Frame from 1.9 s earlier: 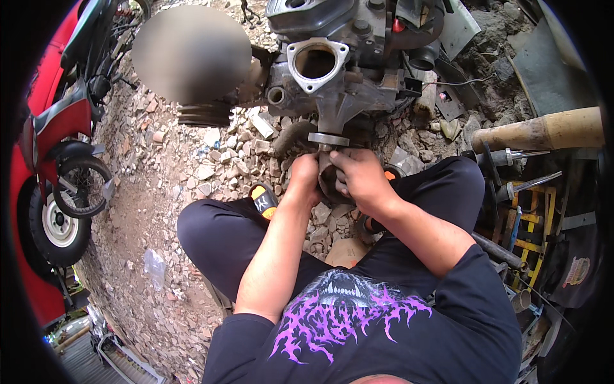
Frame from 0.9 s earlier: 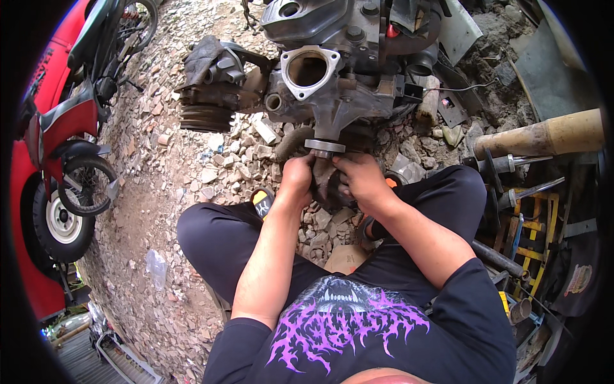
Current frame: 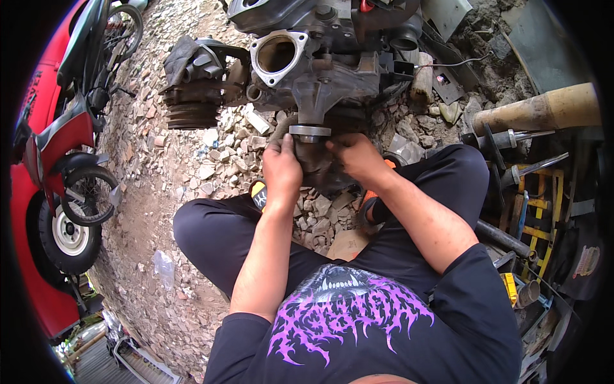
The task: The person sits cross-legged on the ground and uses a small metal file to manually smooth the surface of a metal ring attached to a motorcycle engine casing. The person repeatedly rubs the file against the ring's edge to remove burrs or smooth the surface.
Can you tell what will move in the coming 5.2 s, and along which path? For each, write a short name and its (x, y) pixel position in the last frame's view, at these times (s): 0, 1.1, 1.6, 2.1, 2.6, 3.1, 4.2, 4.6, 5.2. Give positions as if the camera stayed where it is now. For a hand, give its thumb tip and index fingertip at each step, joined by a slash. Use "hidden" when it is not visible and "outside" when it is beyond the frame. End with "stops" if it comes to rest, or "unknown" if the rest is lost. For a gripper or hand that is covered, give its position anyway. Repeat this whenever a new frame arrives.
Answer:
dark brown sandpaper sheet: (313, 159) (327, 173) (332, 185) (334, 174) (338, 185) (339, 187) (312, 167) (320, 180) (341, 177)
left hand: (286, 135)/(297, 140) (315, 176)/(313, 155) (322, 166)/(321, 165) (316, 167)/(313, 169) (328, 174)/(324, 177) (328, 174)/(324, 177) (277, 143)/(282, 140) (277, 175)/(272, 178) (340, 181)/(323, 156)
right hand: (327, 144)/(328, 155) (337, 150)/(341, 150) (330, 168)/(337, 164) (337, 147)/(338, 144) (330, 159)/(332, 155) (328, 156)/(332, 155) (348, 167)/(330, 151) (376, 168)/(366, 156) (358, 172)/(346, 163)

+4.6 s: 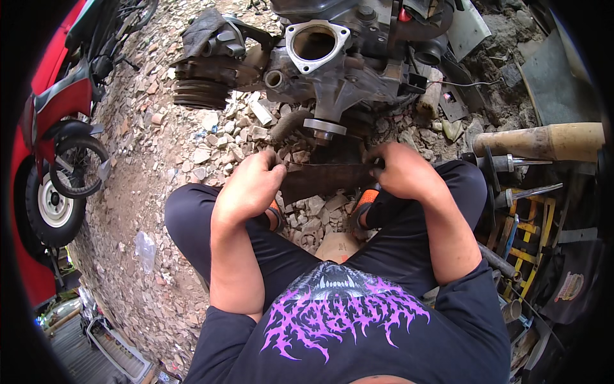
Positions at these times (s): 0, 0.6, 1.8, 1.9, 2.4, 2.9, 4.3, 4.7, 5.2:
dark brown sandpaper sheet: (324, 180) (346, 179) (346, 162) (345, 163) (352, 166) (350, 169) (338, 169) (344, 171) (346, 184)
left hand: (282, 169)/(275, 171) (345, 182)/(331, 155) (343, 158)/(346, 158) (344, 158)/(346, 158) (344, 155)/(346, 156) (340, 160)/(339, 159) (308, 143)/(313, 143) (314, 169)/(317, 151) (340, 166)/(337, 156)
right hand: (380, 174)/(372, 161) (364, 176)/(353, 165) (362, 159)/(359, 148) (362, 159)/(359, 148) (365, 157)/(359, 150) (367, 161)/(363, 155) (358, 139)/(354, 134) (365, 153)/(357, 147) (349, 158)/(345, 151)

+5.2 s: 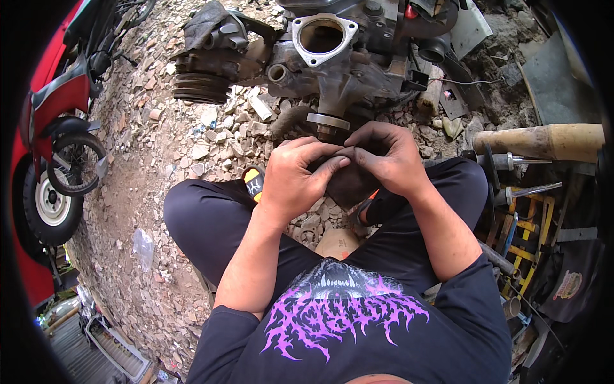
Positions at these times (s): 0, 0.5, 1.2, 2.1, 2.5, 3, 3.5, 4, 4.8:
dark brown sandpaper sheet: (349, 180) (350, 189) (359, 181) (353, 144) (351, 146) (358, 148) (352, 155) (349, 150) (344, 146)
left hand: (343, 161)/(340, 151) (339, 162)/(338, 159) (347, 161)/(343, 155) (309, 137)/(312, 138) (319, 133)/(336, 138) (326, 143)/(319, 124) (327, 151)/(326, 142) (328, 144)/(328, 142) (324, 138)/(334, 140)
right hand: (353, 153)/(348, 146) (351, 167)/(350, 157) (362, 170)/(359, 157) (355, 149)/(352, 136) (354, 152)/(347, 136) (351, 152)/(349, 137) (339, 161)/(342, 149) (345, 152)/(343, 139) (345, 154)/(341, 139)

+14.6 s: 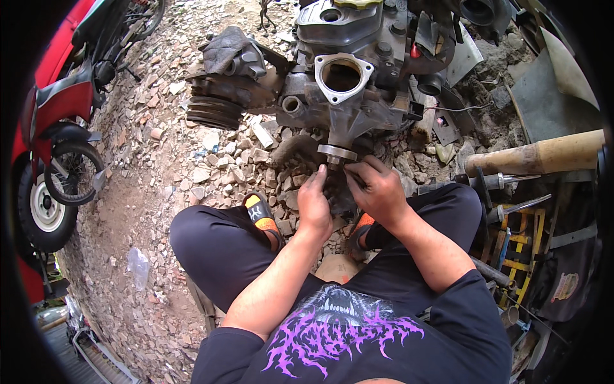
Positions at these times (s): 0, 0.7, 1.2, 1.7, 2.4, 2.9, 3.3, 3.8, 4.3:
left hand: (321, 167)/(335, 168) (321, 169)/(336, 173) (327, 166)/(338, 169) (328, 167)/(337, 168) (320, 166)/(335, 168) (326, 167)/(339, 167) stops

